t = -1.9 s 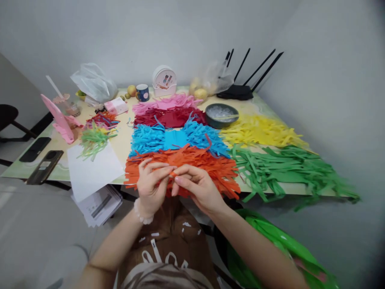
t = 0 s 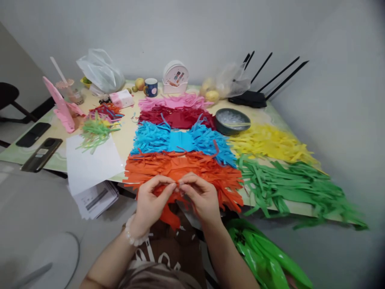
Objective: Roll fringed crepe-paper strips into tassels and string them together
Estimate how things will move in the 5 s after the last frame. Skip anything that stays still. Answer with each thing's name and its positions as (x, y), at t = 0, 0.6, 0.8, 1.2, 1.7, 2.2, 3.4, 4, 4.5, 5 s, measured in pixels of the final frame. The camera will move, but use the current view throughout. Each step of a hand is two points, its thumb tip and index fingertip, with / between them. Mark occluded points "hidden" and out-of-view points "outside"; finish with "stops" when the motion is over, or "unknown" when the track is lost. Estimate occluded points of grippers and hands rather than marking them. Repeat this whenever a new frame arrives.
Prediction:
orange fringed crepe-paper strip: (170, 209) (169, 214) (168, 214) (170, 216) (169, 210) (54, 168) (87, 143) stops
blue fringed crepe-paper strip: (180, 141) (180, 141) (180, 141) (180, 141) (180, 141) (180, 141) (180, 141) (180, 141) (182, 140) (176, 124)
left hand: (175, 184)/(175, 186) (168, 194)/(169, 193) (167, 196)/(166, 195) (164, 196)/(164, 191) (170, 195)/(168, 196) (47, 148)/(47, 144) (179, 149)/(178, 143) (179, 142)/(176, 141) (179, 140)/(176, 138) (164, 116)/(165, 116)
right hand: (179, 184)/(178, 184) (173, 192)/(171, 193) (170, 197)/(169, 197) (170, 195)/(167, 193) (177, 189)/(176, 195) (168, 197)/(164, 195) (192, 145)/(191, 146) (193, 140)/(191, 141) (195, 138)/(192, 139) (170, 136)/(172, 131)

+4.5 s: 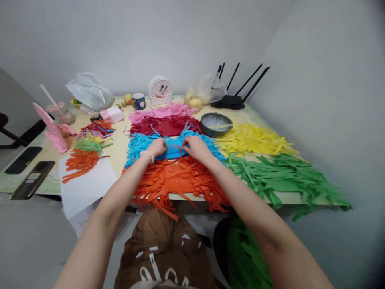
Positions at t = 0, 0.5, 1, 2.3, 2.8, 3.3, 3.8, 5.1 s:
blue fringed crepe-paper strip: (174, 148) (166, 134) (70, 112) (168, 178) (170, 174) stops
left hand: (171, 149)/(168, 147) (153, 129)/(154, 129) (44, 107)/(44, 111) (134, 187)/(148, 183) (143, 186)/(147, 173) (154, 183)/(141, 190) (156, 183)/(142, 186) (151, 184)/(151, 177)
right hand: (185, 146)/(183, 146) (162, 146)/(163, 141) (187, 135)/(182, 134) (195, 182)/(181, 183) (204, 182)/(189, 191) (184, 184)/(173, 167) (179, 177)/(184, 179) (197, 180)/(187, 190)

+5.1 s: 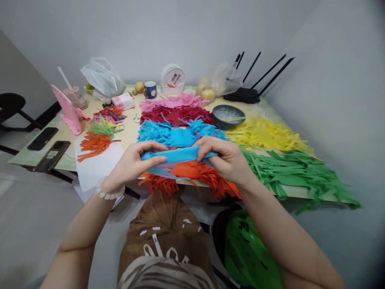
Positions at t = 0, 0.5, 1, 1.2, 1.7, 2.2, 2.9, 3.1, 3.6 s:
blue fringed crepe-paper strip: (179, 155) (177, 155) (176, 154) (176, 154) (178, 154) (179, 155) (179, 161) (176, 169) (188, 170)
left hand: (167, 158)/(166, 154) (165, 157)/(165, 158) (161, 156)/(161, 161) (164, 157)/(156, 161) (162, 159)/(170, 151) (169, 157)/(164, 160) (164, 165)/(170, 167) (168, 168)/(174, 167) (177, 170)/(182, 170)
right hand: (210, 158)/(200, 165) (189, 155)/(190, 160) (194, 156)/(191, 158) (192, 156)/(188, 155) (195, 155)/(187, 152) (194, 157)/(190, 156) (197, 161)/(191, 164) (199, 171)/(187, 177) (191, 170)/(183, 172)

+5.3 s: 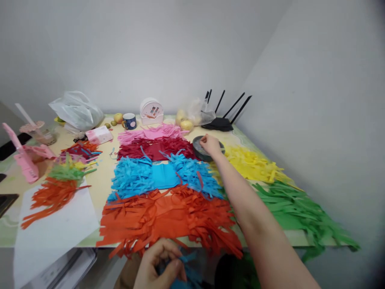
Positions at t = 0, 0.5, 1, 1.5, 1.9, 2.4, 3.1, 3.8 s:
blue fringed crepe-paper strip: (180, 271) (160, 270) outside outside outside outside outside (50, 196)
left hand: (179, 255)/(178, 259) (164, 245)/(163, 245) (153, 281)/(156, 282) (149, 283)/(154, 278) (154, 288)/(152, 274) outside/(151, 275) (91, 287)/outside (69, 203)/(76, 196)
right hand: (196, 140)/(198, 140) (174, 233)/(179, 225) (156, 283)/(160, 270) (154, 284)/(157, 272) (158, 280)/(161, 269) (152, 285)/(151, 280) (148, 266)/(143, 258) (174, 186)/(173, 186)

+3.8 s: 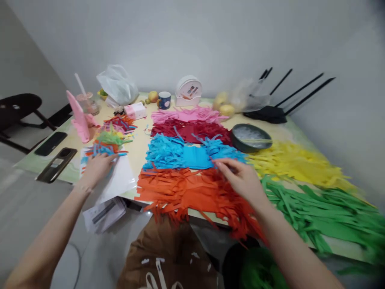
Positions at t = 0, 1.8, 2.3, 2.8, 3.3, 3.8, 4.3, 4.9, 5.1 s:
dark red fringed crepe-paper strip: (191, 132) (176, 112) (138, 110) (126, 189) (193, 227) (198, 220) (206, 221) (215, 222) (214, 216)
left hand: (114, 160)/(118, 157) (159, 90)/(156, 91) (132, 119)/(133, 118) (98, 195)/(102, 184) (138, 219)/(166, 203) (170, 214)/(178, 205) (171, 210)/(184, 206) (191, 225)/(191, 209) (193, 212)/(178, 215)
right hand: (215, 161)/(211, 162) (198, 114)/(199, 114) (186, 140)/(186, 130) (164, 183)/(137, 171) (252, 236)/(204, 193) (217, 239)/(211, 185) (233, 218)/(223, 217) (237, 234)/(234, 233) (259, 237)/(236, 213)

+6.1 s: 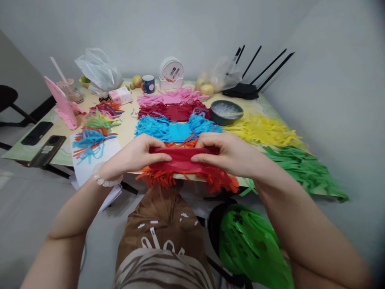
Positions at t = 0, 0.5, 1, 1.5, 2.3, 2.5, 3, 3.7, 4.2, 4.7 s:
dark red fringed crepe-paper strip: (182, 159) (179, 162) (176, 161) (176, 162) (175, 164) (175, 162) (175, 162) (179, 170) (190, 169) (183, 163)
left hand: (173, 158)/(158, 163) (159, 159)/(163, 160) (165, 161)/(155, 167) (165, 161)/(162, 161) (164, 164)/(154, 171) (162, 164)/(162, 163) (163, 164)/(169, 161) (174, 173)/(177, 174) (173, 167)/(177, 169) (177, 161)/(181, 161)
right hand: (191, 156)/(201, 160) (195, 158)/(193, 160) (190, 161)/(192, 166) (188, 161)/(189, 161) (186, 164)/(189, 165) (187, 163)/(184, 160) (187, 163)/(183, 161) (193, 174)/(181, 179) (195, 168)/(184, 159) (185, 163)/(182, 167)

